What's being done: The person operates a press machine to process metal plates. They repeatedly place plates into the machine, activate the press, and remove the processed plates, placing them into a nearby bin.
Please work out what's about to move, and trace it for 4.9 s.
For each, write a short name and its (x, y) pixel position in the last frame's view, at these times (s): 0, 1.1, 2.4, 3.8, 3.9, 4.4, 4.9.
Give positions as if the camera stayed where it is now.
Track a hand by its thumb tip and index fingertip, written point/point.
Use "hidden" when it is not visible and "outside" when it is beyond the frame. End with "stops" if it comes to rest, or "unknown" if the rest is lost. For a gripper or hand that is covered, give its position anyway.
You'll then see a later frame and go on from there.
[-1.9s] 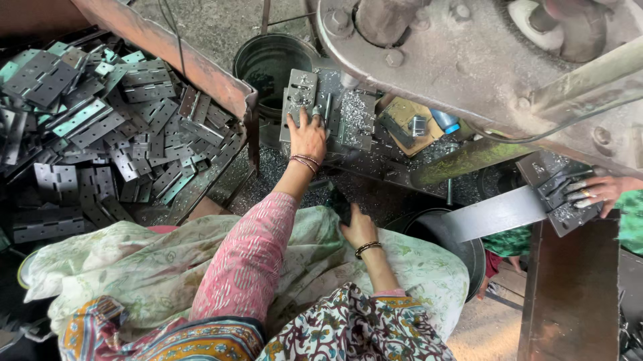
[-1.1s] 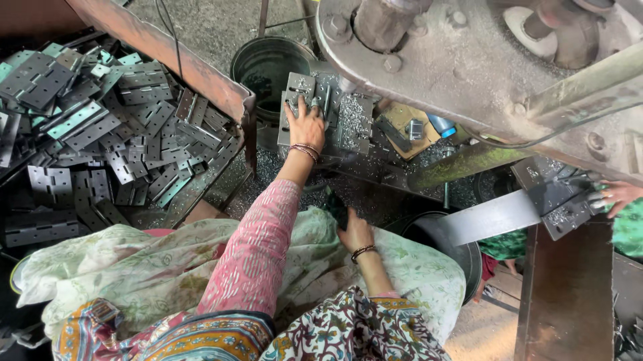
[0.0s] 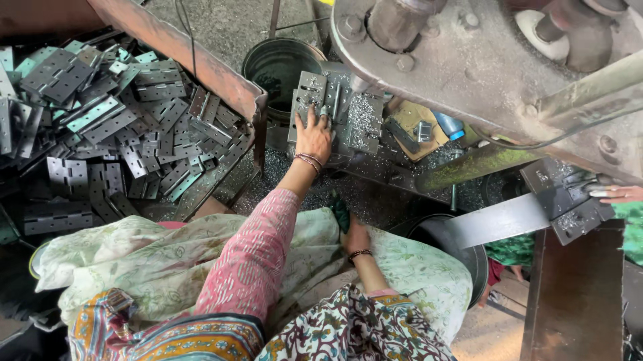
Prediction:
steel hinge: hidden hidden (218, 137) (337, 130) (337, 127) (333, 120) (334, 118)
left hand: (332, 130)/(327, 121) (286, 125)/(280, 109) (192, 134)/(175, 125) (335, 164)/(340, 152) (331, 162)/(335, 156) (327, 152)/(337, 141) (326, 152)/(338, 139)

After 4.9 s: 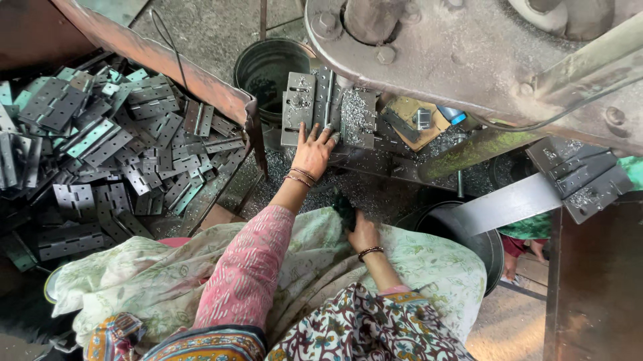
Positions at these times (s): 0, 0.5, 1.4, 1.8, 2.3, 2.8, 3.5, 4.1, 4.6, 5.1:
steel hinge: (328, 112) (326, 116) (328, 107) (325, 100) (325, 95) (328, 93) (321, 92) (336, 94) stops
left hand: (323, 148)/(334, 134) (324, 148)/(335, 133) (324, 133)/(322, 118) (321, 127)/(319, 118) (324, 124)/(321, 111) (325, 120)/(322, 106) (321, 132)/(319, 117) (308, 348)/(306, 288) (377, 328)/(381, 306) (331, 212)/(326, 211)

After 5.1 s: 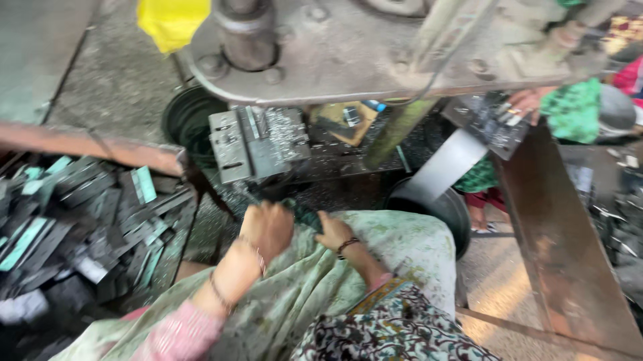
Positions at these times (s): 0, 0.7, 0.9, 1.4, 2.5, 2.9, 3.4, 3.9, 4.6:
steel hinge: (253, 122) (261, 127) (262, 126) (278, 169) (297, 166) (286, 168) (278, 161) (269, 157) (260, 143)
cloth-wrapped lever handle: (305, 217) (327, 229) (324, 225) (325, 229) (330, 235) (330, 235) (310, 212) (312, 223) (311, 225)
left hand: (283, 227)/(280, 227) (260, 141)/(257, 127) (261, 147)/(258, 136) (268, 192)/(265, 177) (275, 181)/(274, 169) (276, 184)/(264, 173) (280, 185)/(273, 171) (273, 178)/(262, 161) (268, 169)/(263, 166)
right hand: (318, 237)/(321, 214) (330, 245)/(324, 224) (330, 244)/(323, 224) (333, 246)/(328, 227) (316, 178)/(318, 173) (305, 184)/(302, 173) (311, 212)/(310, 191) (321, 240)/(325, 212) (319, 237)/(325, 220)

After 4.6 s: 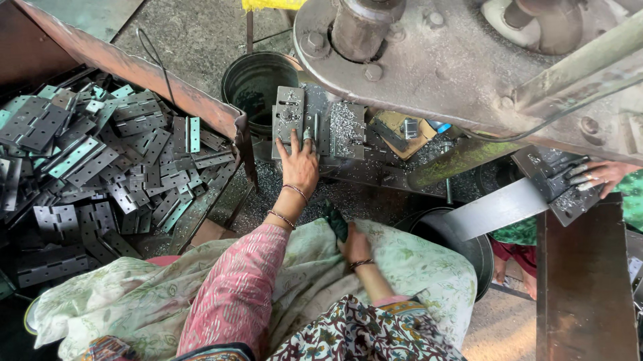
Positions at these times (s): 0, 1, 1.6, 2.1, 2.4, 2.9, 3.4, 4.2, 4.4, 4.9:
steel hinge: (315, 131) (318, 124) (317, 116) (316, 111) (321, 109) stops
steel hinge: hidden hidden hidden hidden hidden hidden (221, 182) (204, 171) (205, 166) (264, 130)
cloth-wrapped lever handle: (338, 224) (337, 228) (335, 232) (338, 222) (338, 230) (343, 223) (342, 228) (350, 233) stops
left hand: (314, 159)/(310, 154) (312, 151)/(311, 141) (314, 145)/(310, 136) (316, 141)/(311, 132) (316, 140)/(311, 130) (296, 147)/(293, 127) (214, 176)/(201, 180) (210, 173)/(172, 180) (201, 172)/(168, 170) (261, 148)/(260, 119)
right hand: (339, 238)/(349, 222) (342, 242)/(346, 225) (342, 246)/(348, 226) (343, 243)/(352, 225) (340, 249)/(348, 228) (345, 241)/(354, 217) (360, 245)/(351, 228) stops

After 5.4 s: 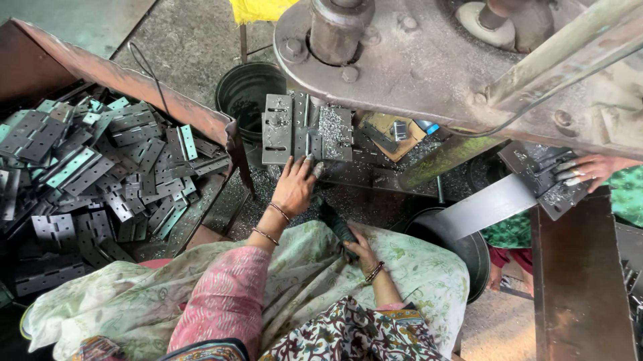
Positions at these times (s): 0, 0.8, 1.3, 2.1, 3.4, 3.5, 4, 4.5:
steel hinge: (307, 144) (302, 135) (305, 127) (306, 117) (307, 119) (308, 117) (308, 116) (302, 121)
left hand: (306, 186)/(313, 172) (308, 161)/(299, 155) (303, 154)/(300, 149) (300, 142)/(300, 136) (306, 144)/(303, 137) (306, 143)/(302, 137) (304, 133)/(302, 125) (301, 151)/(298, 140)
right hand: (346, 243)/(341, 226) (329, 242)/(336, 221) stops

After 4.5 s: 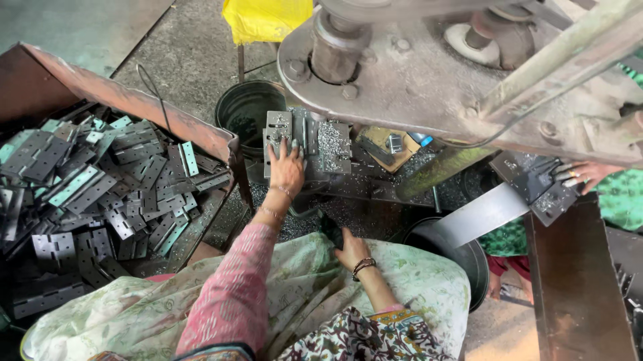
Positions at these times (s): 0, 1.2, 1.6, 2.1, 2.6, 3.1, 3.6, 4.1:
steel hinge: (304, 134) (329, 171) (329, 160) (316, 158) (310, 150) (312, 145) (311, 136) (307, 133)
cloth-wrapped lever handle: (332, 231) (344, 243) (344, 243) (333, 219) (334, 237) (335, 235) (333, 236) (334, 230)
left hand: (303, 163)/(300, 153) (303, 183)/(305, 175) (295, 166)/(289, 149) (316, 175)/(307, 164) (311, 171)/(306, 164) (309, 173)/(306, 163) (307, 163)/(306, 155) (303, 159)/(303, 151)
right hand: (338, 251)/(345, 230) (340, 202)/(346, 190) (342, 177)/(348, 170) (330, 210)/(333, 192) (338, 252)/(344, 234) stops

